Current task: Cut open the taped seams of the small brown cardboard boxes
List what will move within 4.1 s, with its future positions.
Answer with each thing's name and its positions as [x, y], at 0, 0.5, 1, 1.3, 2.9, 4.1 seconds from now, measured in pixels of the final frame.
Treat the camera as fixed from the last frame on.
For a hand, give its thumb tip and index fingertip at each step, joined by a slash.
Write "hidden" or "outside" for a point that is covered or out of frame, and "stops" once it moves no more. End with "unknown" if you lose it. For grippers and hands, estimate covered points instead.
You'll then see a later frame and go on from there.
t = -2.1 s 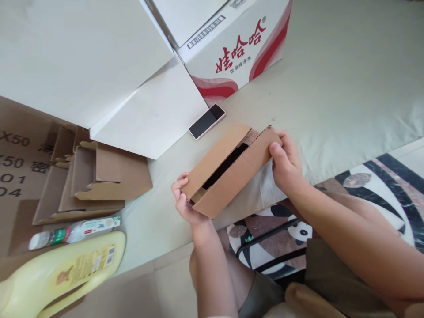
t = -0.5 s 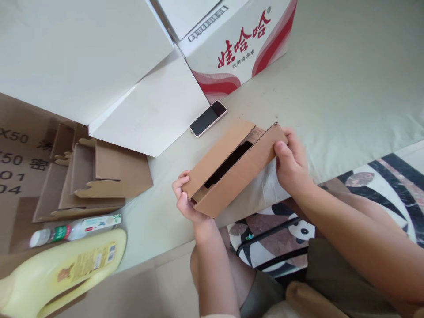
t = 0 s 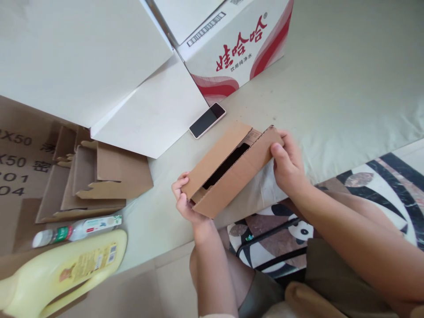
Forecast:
small brown cardboard box: [229, 169] [229, 170] [230, 170] [230, 169] [206, 164] [212, 143]
left hand: [180, 193]/[187, 184] [181, 194]/[187, 185] [180, 194]/[187, 185] [184, 195]/[188, 187] [165, 192]/[171, 183] [173, 189]/[197, 173]
right hand: [274, 144]/[264, 138] [275, 144]/[263, 139] [275, 147]/[264, 138] [275, 147]/[264, 139] [241, 165]/[242, 139] [252, 158]/[250, 129]

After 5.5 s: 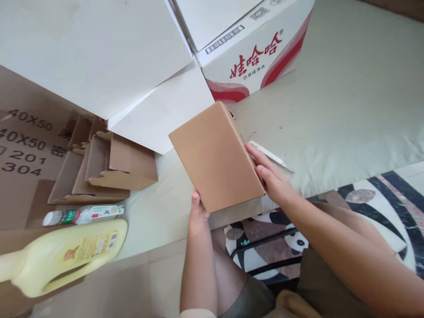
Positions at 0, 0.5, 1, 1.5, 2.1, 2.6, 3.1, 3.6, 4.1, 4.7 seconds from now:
left hand: [193, 190]/[204, 178] [201, 186]/[205, 175] [198, 187]/[206, 170] [197, 186]/[203, 178] [199, 186]/[204, 179] stops
right hand: [257, 164]/[244, 144] [253, 169]/[242, 148] [248, 174]/[238, 152] [249, 173]/[239, 152] [250, 172]/[239, 152] [250, 170]/[240, 152] stops

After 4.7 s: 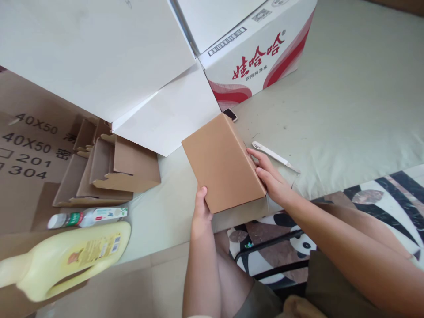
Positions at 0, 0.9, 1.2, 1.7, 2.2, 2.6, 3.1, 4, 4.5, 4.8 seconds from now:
small brown cardboard box: [224, 163] [225, 163] [226, 164] [224, 163] [226, 163] [227, 163] [218, 161] [211, 161] [205, 160] [206, 160]
white utility knife: [274, 156] [274, 156] [274, 156] [274, 156] [274, 156] [258, 152] [274, 148] [299, 158] [289, 167] [290, 167]
left hand: [205, 186]/[209, 181] [205, 185]/[209, 181] [205, 184]/[211, 181] [205, 184]/[209, 180] [206, 183]/[211, 178] [206, 183]/[211, 178] [193, 182]/[202, 177] [186, 182]/[193, 173] [182, 184]/[190, 174] [183, 185]/[191, 173]
right hand: [255, 168]/[245, 152] [256, 166]/[246, 151] [256, 166]/[246, 151] [255, 167]/[246, 151] [267, 159]/[265, 145] [260, 169]/[258, 155] [271, 148]/[267, 139] [279, 158]/[281, 160] [273, 169]/[269, 169] [273, 168]/[269, 168]

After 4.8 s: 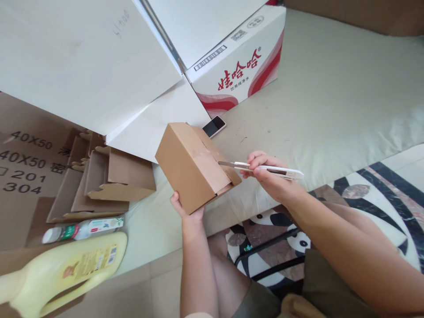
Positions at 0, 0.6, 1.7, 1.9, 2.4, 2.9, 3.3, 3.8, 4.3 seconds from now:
small brown cardboard box: [197, 166] [198, 166] [195, 167] [196, 167] [194, 167] [187, 167] stops
white utility knife: [265, 169] [266, 168] [253, 174] [253, 173] [254, 169] [259, 172] [254, 170] [243, 177] [242, 173]
right hand: [253, 170]/[250, 171] [255, 167]/[252, 168] [243, 174]/[239, 175] [244, 173]/[240, 175] [247, 167]/[244, 171] [254, 168]/[248, 172] [245, 169]/[243, 168] [241, 181]/[236, 172] [248, 180]/[236, 167]

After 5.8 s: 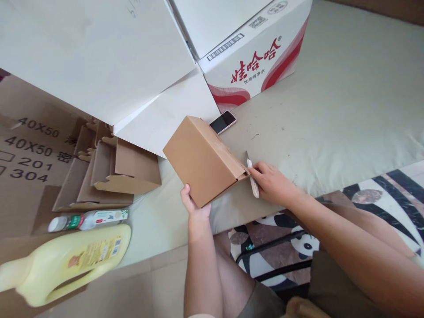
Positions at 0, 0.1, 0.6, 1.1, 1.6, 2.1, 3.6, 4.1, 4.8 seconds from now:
small brown cardboard box: [204, 161] [204, 161] [198, 162] [211, 160] [211, 160] [210, 160] [213, 159] [212, 159] [213, 163]
white utility knife: [252, 176] [253, 175] [251, 171] [249, 170] [246, 169] [246, 169] hidden hidden hidden
left hand: [186, 184]/[194, 176] [187, 184]/[194, 176] [180, 184]/[187, 175] [190, 181]/[194, 173] [177, 188]/[185, 183] [183, 183]/[187, 177] stops
right hand: [256, 181]/[245, 173] [256, 180]/[244, 171] [260, 177]/[243, 166] [250, 180]/[239, 159] [250, 176]/[240, 158] [249, 176]/[240, 167] [252, 184]/[243, 164] [253, 182]/[242, 163] [252, 183]/[241, 169]

